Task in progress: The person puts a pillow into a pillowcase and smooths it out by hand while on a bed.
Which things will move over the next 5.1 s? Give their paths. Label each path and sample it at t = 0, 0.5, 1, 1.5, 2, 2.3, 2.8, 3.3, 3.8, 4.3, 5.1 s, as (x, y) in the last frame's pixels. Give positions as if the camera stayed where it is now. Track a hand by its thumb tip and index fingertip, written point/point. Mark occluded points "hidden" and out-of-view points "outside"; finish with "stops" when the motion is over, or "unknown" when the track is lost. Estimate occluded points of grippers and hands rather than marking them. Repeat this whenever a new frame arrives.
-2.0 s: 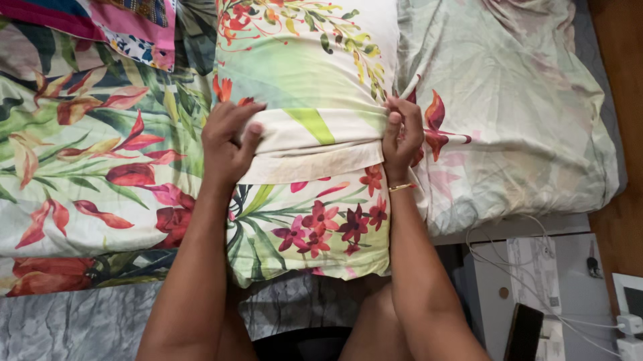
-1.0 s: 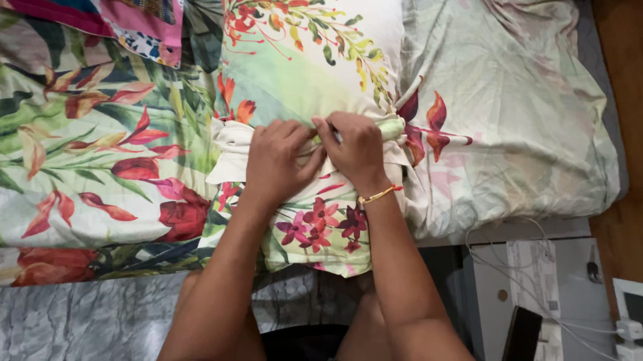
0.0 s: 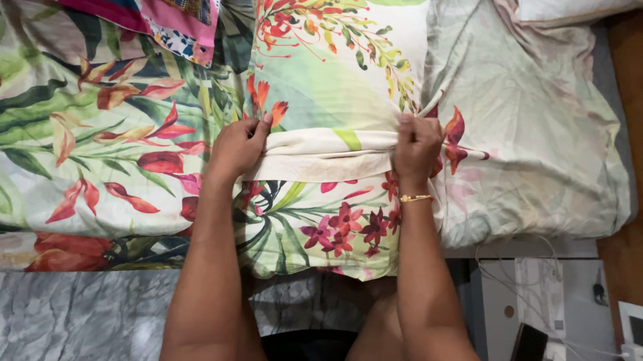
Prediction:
pale green and white floral pillowcase: (335, 88) (335, 91) (334, 87) (342, 65) (339, 72) (338, 80) (337, 80) (339, 84) (339, 81) (343, 74) (347, 69)
pillow with red flower print: (320, 225) (320, 227) (325, 220) (330, 176) (335, 193) (335, 193) (335, 193) (335, 193) (335, 193) (337, 192) (343, 189)
left hand: (268, 121)/(260, 143) (270, 121)/(260, 142) (280, 141)/(258, 98) (283, 128)/(251, 87) (277, 133)/(258, 82) (285, 132)/(281, 99) (273, 129)/(279, 108) (292, 141)/(303, 106) (276, 141)/(287, 120) (265, 149)/(263, 126) (287, 128)/(271, 86)
right hand: (404, 115)/(402, 125) (439, 126)/(414, 149) (428, 116)/(412, 123) (418, 112)/(425, 105) (410, 119)/(440, 78) (337, 136)/(343, 101) (342, 134)/(341, 107) (333, 150)/(336, 118) (343, 149)/(351, 134) (406, 136)/(414, 119) (406, 125)/(416, 102)

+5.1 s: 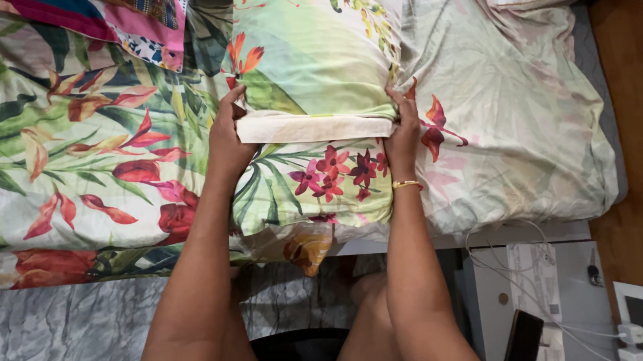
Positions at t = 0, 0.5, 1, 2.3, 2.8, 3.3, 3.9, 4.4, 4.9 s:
pale green and white floral pillowcase: (315, 65) (316, 65) (309, 53) (316, 47) (313, 43) (313, 47) (322, 61) (319, 55) (319, 68)
pillow with red flower print: (313, 180) (313, 182) (305, 167) (314, 151) (315, 145) (311, 156) (312, 192) (331, 203) (334, 227)
left hand: (262, 128)/(241, 88) (238, 138)/(233, 103) (233, 124)/(231, 103) (249, 138)/(225, 117) (217, 106)/(191, 102) (246, 127)/(221, 111) (235, 142)/(214, 116) (266, 143)/(248, 137) (255, 135)/(246, 139)
right hand: (381, 116)/(388, 92) (391, 123)/(401, 102) (410, 115)/(398, 102) (409, 115)/(405, 99) (414, 113)/(410, 99) (405, 111)/(398, 100) (426, 104)/(416, 95) (383, 159)/(388, 115) (400, 117)/(418, 105)

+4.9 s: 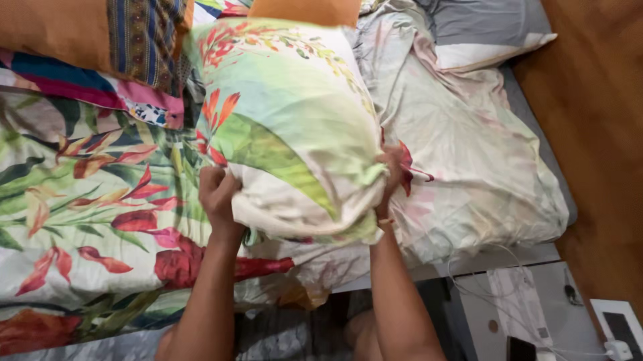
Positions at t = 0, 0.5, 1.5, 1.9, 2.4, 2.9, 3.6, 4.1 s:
pale green and white floral pillowcase: (291, 125) (279, 111) (283, 122) (283, 119) (281, 115) (278, 116) (277, 129) (280, 133)
pillow with red flower print: (306, 237) (280, 221) (286, 217) (278, 203) (270, 208) (289, 213) (270, 213) (276, 217)
left hand: (243, 181)/(236, 184) (317, 199)/(312, 176) (356, 223)/(363, 197) (347, 185)/(346, 153) (348, 176)/(349, 160) (291, 213)/(289, 179) (322, 195)/(327, 174) (338, 229)/(335, 190)
right hand: (360, 157)/(372, 146) (328, 168)/(327, 152) (366, 158)/(368, 151) (359, 153)/(362, 138) (354, 173)/(354, 156) (378, 170)/(376, 172) (355, 172)/(359, 166) (349, 172)/(359, 157)

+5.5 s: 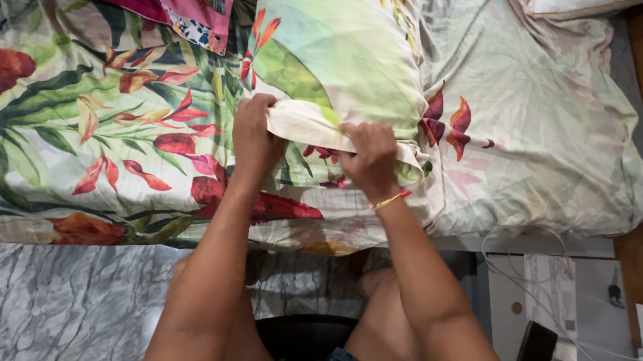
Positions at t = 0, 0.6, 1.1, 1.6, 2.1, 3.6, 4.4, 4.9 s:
pale green and white floral pillowcase: (337, 72) (337, 73) (338, 82) (354, 72) (357, 65) (350, 60) (349, 85) (346, 99)
pillow with red flower print: (321, 168) (367, 163) (366, 170) (385, 168) (415, 187) (419, 174) hidden hidden
left hand: (284, 118)/(275, 104) (273, 131)/(286, 97) (254, 136)/(255, 114) (292, 157)/(301, 117) (361, 177)/(371, 137) (389, 157)/(395, 135) (414, 152)/(426, 134) (413, 193)/(410, 189)
right hand: (346, 139)/(345, 127) (306, 133)/(311, 132) (275, 166)/(276, 144) (298, 153)/(303, 140) (347, 163)/(353, 150) (361, 163)/(369, 139) (368, 163)/(382, 145) (366, 169)/(379, 150)

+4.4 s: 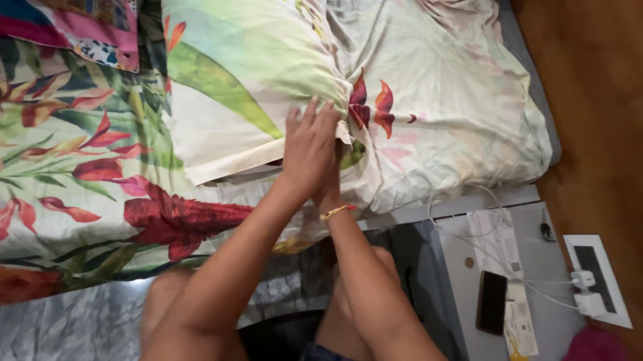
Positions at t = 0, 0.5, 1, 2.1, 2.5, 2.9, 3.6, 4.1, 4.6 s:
pale green and white floral pillowcase: (253, 78) (262, 93) (258, 90) (263, 53) (264, 62) (262, 67) (269, 69) (278, 81) (261, 96)
left hand: (329, 134)/(336, 114) (343, 174)/(341, 170) (270, 163)/(278, 139) (191, 153)/(171, 112) (186, 168)/(163, 134) (210, 156)/(202, 144) (195, 140)/(175, 135) (201, 170)/(205, 113) (183, 184)/(183, 129)
right hand: (293, 152)/(304, 133) (300, 159)/(308, 138) (275, 167)/(279, 154) (230, 200)/(219, 176) (222, 196)/(212, 178) (233, 194)/(230, 180) (243, 185)/(228, 170) (218, 188)/(217, 178) (244, 193)/(248, 183)

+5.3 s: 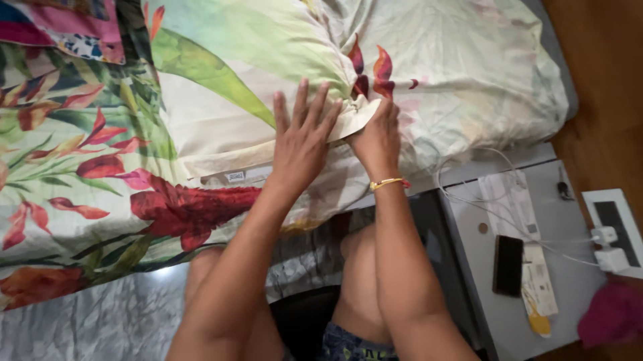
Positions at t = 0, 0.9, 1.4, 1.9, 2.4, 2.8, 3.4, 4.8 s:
pale green and white floral pillowcase: (251, 80) (258, 82) (262, 81) (266, 79) (258, 81) (253, 85) (258, 81) (255, 86)
pillow with red flower print: hidden hidden (349, 137) (350, 145) (342, 149) (338, 146) (339, 150) (303, 144)
left hand: (321, 132)/(339, 100) (352, 139)/(356, 123) (336, 125)/(333, 108) (342, 161)/(348, 143) (324, 153)/(323, 149) (319, 142)/(314, 134) (349, 161)/(352, 154) (278, 159)/(280, 148)
right hand: (339, 120)/(372, 99) (364, 102)/(365, 99) (392, 102)/(375, 100) (423, 106)/(394, 118) (352, 103)/(353, 102) (347, 116)/(347, 103) (368, 106)/(369, 106) (320, 108)/(320, 82)

